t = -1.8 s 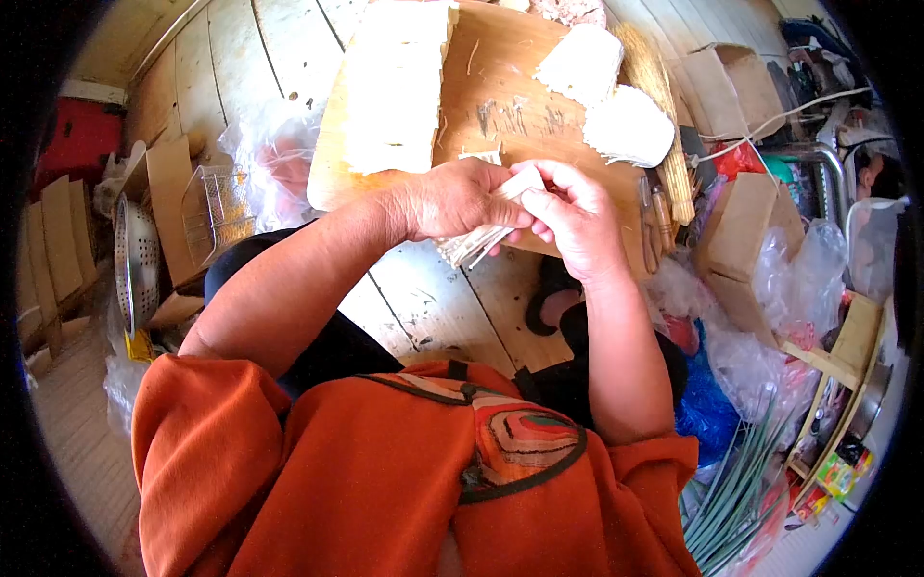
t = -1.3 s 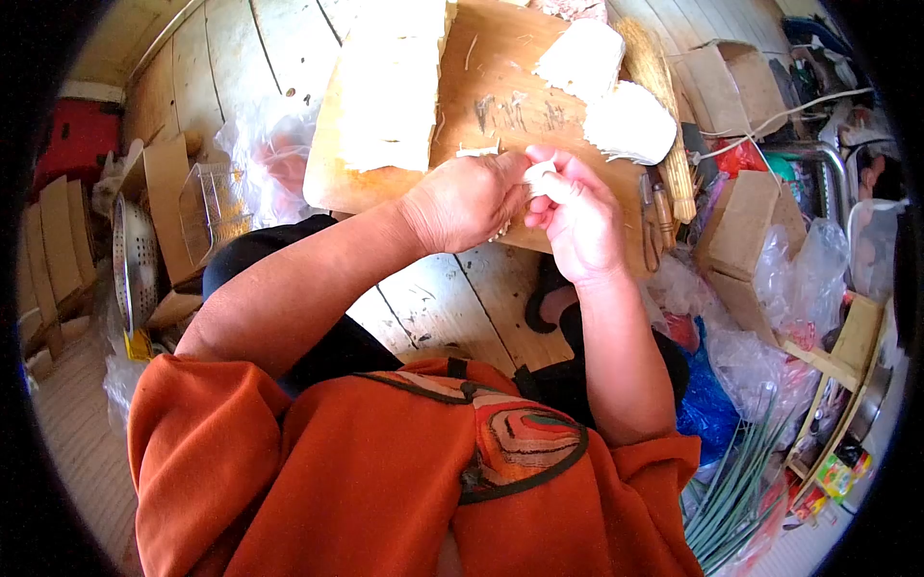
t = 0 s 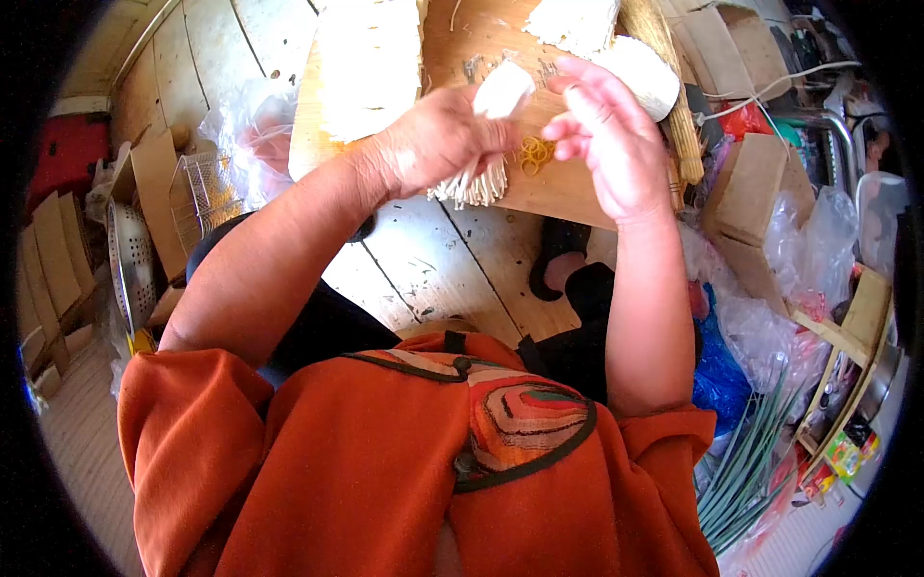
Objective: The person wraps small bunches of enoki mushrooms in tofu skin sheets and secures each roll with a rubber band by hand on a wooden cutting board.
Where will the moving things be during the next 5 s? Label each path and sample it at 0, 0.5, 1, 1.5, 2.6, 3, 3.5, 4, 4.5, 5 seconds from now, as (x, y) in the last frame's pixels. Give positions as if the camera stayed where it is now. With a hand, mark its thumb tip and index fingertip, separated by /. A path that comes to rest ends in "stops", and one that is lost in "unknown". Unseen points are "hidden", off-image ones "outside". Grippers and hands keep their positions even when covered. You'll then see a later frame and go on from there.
small pale fringed bunch: (494, 104) (481, 95) (498, 101) (497, 102) (486, 79) (478, 75) (506, 101) (496, 87) (520, 153) (522, 160)
left hand: (526, 128)/(510, 139) (515, 122)/(501, 128) (514, 143)/(503, 131) (511, 136)/(499, 130) (500, 122)/(486, 118) (499, 112)/(483, 109) (514, 144)/(506, 131) (500, 126)/(489, 108) (505, 185)/(506, 160) (511, 195)/(514, 133)
right hand: (572, 90)/(560, 68) (534, 168)/(545, 168) (532, 141)/(529, 144) (531, 149)/(504, 131) (564, 108)/(563, 105) (537, 145)/(542, 139) (531, 133)/(529, 132) (561, 138)/(541, 128) (509, 151)/(515, 124) (497, 170)/(501, 149)

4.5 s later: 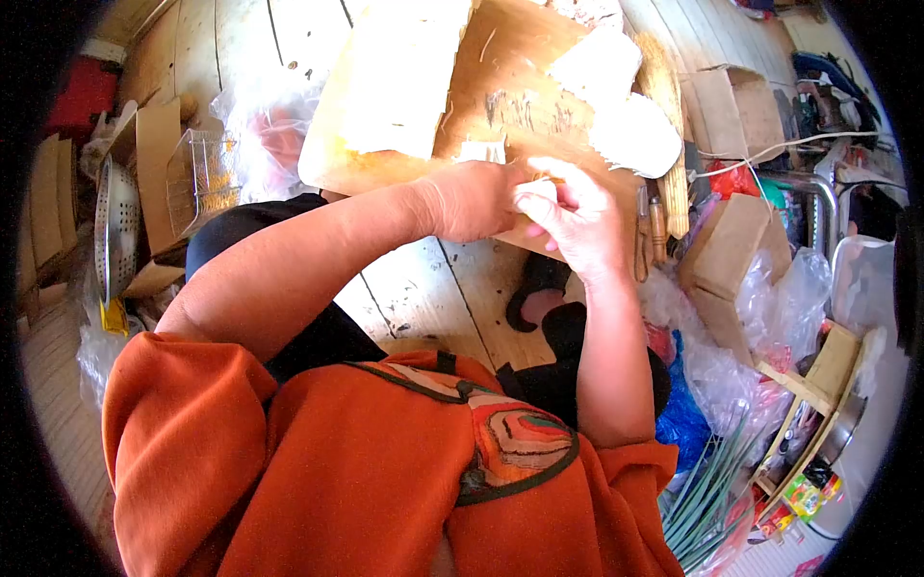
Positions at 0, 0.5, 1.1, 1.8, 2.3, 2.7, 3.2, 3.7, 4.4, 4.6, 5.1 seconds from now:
small pale fringed bunch: (531, 195) (533, 202) (418, 121) hidden hidden hidden hidden hidden hidden hidden hidden
pale fringed bunch: (482, 153) (482, 153) (482, 153) (479, 189) (500, 175) (521, 172) (493, 149) (449, 99) (511, 173) (505, 163) (519, 182)
thin pale fringed bunch: hidden hidden hidden hidden hidden hidden (534, 182) (499, 202) (509, 224) stops
left hand: (512, 222)/(515, 198) (517, 233)/(528, 175) (386, 123)/(399, 101) (450, 159)/(447, 133) (500, 181)/(482, 170) (535, 156)/(527, 148) (513, 161)/(495, 155) (456, 66)/(476, 74) (531, 203)/(530, 191) (514, 192)/(509, 186) (494, 199)/(496, 169)
right hand: (524, 193)/(532, 167) (510, 209)/(514, 188) (502, 213)/(505, 191) (507, 198)/(517, 183) (495, 188)/(508, 179) (531, 182)/(537, 171) (525, 186)/(533, 175) (492, 209)/(500, 205) (536, 178)/(536, 181) (607, 156)/(597, 159) (549, 176)/(546, 176)

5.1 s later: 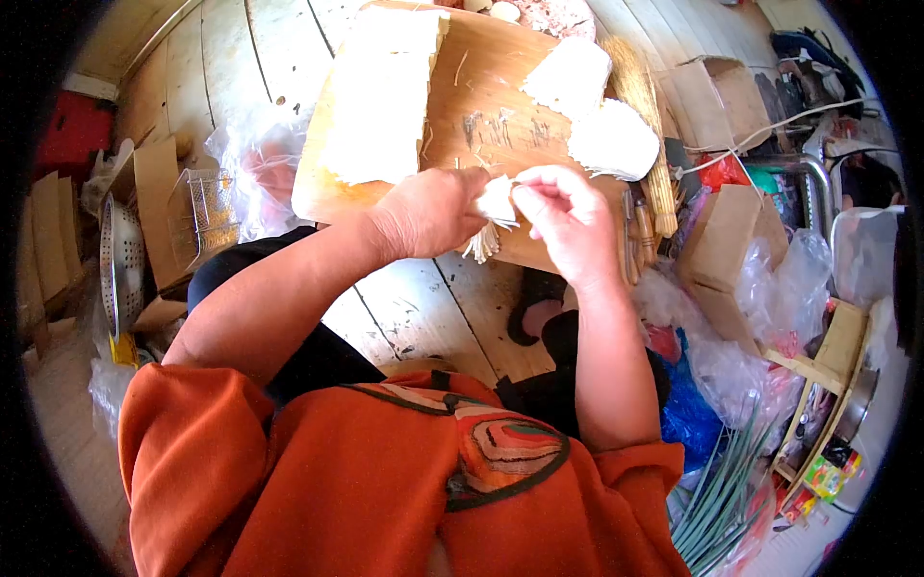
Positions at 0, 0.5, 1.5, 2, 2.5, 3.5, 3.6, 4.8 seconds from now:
pale fringed bunch: (494, 201) (487, 179) (499, 219) (494, 207) (498, 196) (487, 184) (481, 167) (483, 177)
left hand: (475, 219)/(475, 190) (502, 199)/(500, 183) (493, 260)/(494, 249) (505, 254)/(512, 249) (507, 238)/(506, 229) (513, 206)/(497, 209) (507, 187)/(488, 197) (508, 196)/(497, 199)
right hand: (522, 192)/(521, 192) (533, 214)/(536, 223) (494, 202)/(497, 202) (509, 202)/(505, 183) (507, 199)/(504, 188) (563, 176)/(559, 158) (568, 184)/(567, 177) (517, 189)/(515, 186)

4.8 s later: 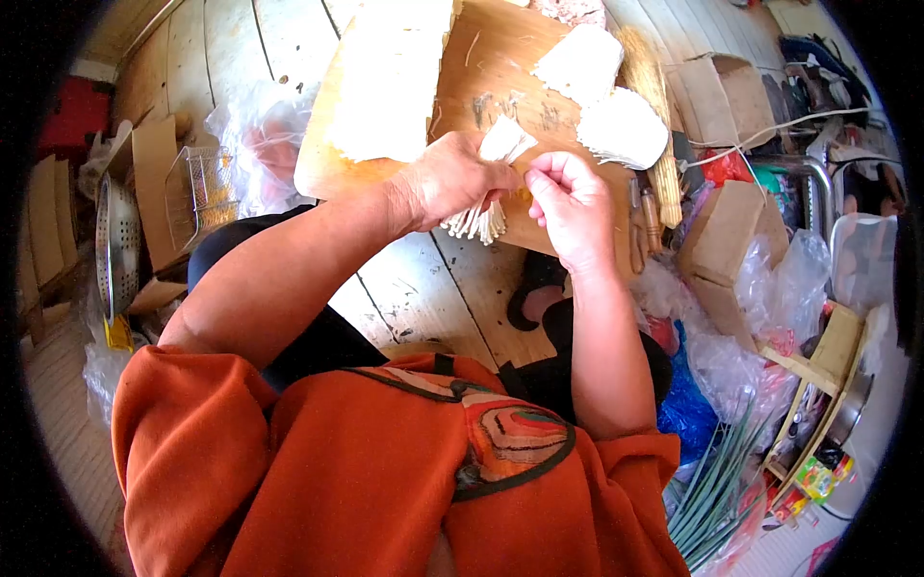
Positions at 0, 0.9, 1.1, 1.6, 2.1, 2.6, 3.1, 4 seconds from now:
pale fringed bunch: (495, 156) (502, 173) (505, 195) (512, 210) (408, 83) (420, 86) hidden hidden
thin pale fringed bunch: (492, 222) (492, 222) (492, 222) (492, 222) (492, 222) (482, 188) (481, 197) (448, 93)
pile of yellow rubber bands: (523, 192) (523, 192) (523, 192) (523, 192) (523, 192) (523, 192) (523, 192) (544, 186)
left hand: (520, 177)/(509, 179) (519, 205)/(515, 192) (504, 237)/(510, 194) (498, 248)/(508, 177) (382, 96)/(391, 66) (395, 92)/(401, 80) (461, 149)/(455, 141) (474, 84)/(474, 123)
right hand: (529, 170)/(527, 167) (518, 179)/(525, 152) (492, 203)/(497, 185) (497, 224)/(485, 192) (490, 203)/(487, 189) (483, 221)/(487, 200) (485, 202)/(503, 201) (539, 179)/(551, 168)

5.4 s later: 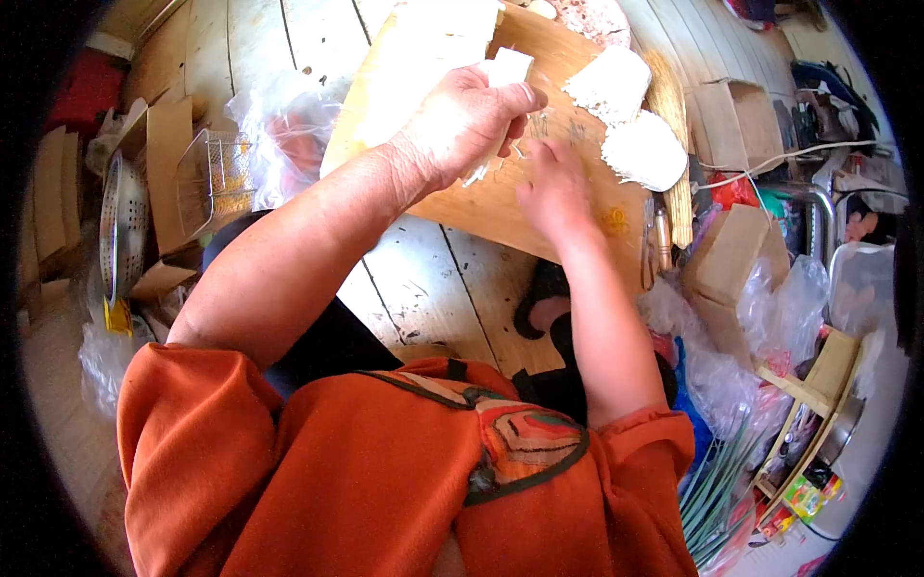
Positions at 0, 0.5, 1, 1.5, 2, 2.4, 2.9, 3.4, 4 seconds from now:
thin pale fringed bunch: (504, 87) (503, 78) (522, 75) (547, 74) (558, 66) (554, 65) (549, 53) (546, 60) (568, 107)
large pale fringed cluster: (644, 150) (644, 150) (644, 150) (644, 150) (644, 150) (642, 150) (581, 199) (515, 215) (515, 215)
left hand: (539, 99)/(523, 124) (534, 102)/(517, 116) (551, 102)/(535, 120) (587, 97)/(564, 119) (601, 91)/(584, 110) (589, 92)/(578, 104) (593, 82)/(573, 103) (588, 85)/(563, 108) (600, 130)/(576, 145)
right hand: (534, 175)/(535, 146) (540, 204)/(542, 189) (506, 211)/(501, 203) (463, 289)/(455, 277) (687, 159)/(665, 179) (676, 146)/(656, 148) (626, 188)/(616, 163) (555, 178)/(571, 164) unknown

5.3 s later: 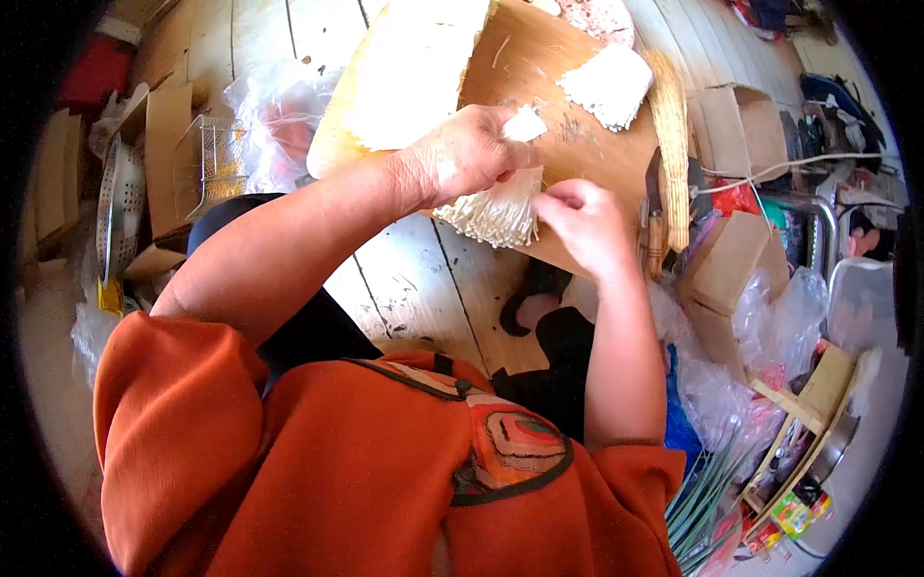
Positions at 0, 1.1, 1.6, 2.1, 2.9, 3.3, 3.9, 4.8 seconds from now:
thin pale fringed bunch: (520, 128) (513, 136) (539, 92) (561, 154) (573, 185) (569, 195) (548, 151) (579, 185)
pale fringed strip: hidden (580, 194) (623, 180) (566, 195) hidden hidden hidden hidden
left hand: (545, 159)/(526, 160) (537, 160)/(522, 165) (558, 114)/(579, 100) (599, 144)/(595, 127) (571, 214)/(575, 167) (574, 243)/(571, 229) (578, 164)/(579, 179) (580, 239)/(598, 205)
right hand: (538, 199)/(548, 198) (587, 189)/(579, 197) (643, 185)/(624, 162) (576, 180)/(552, 176) (574, 182)/(587, 163) (578, 169)/(574, 170) (594, 156)/(580, 153) (574, 188)/(584, 167)

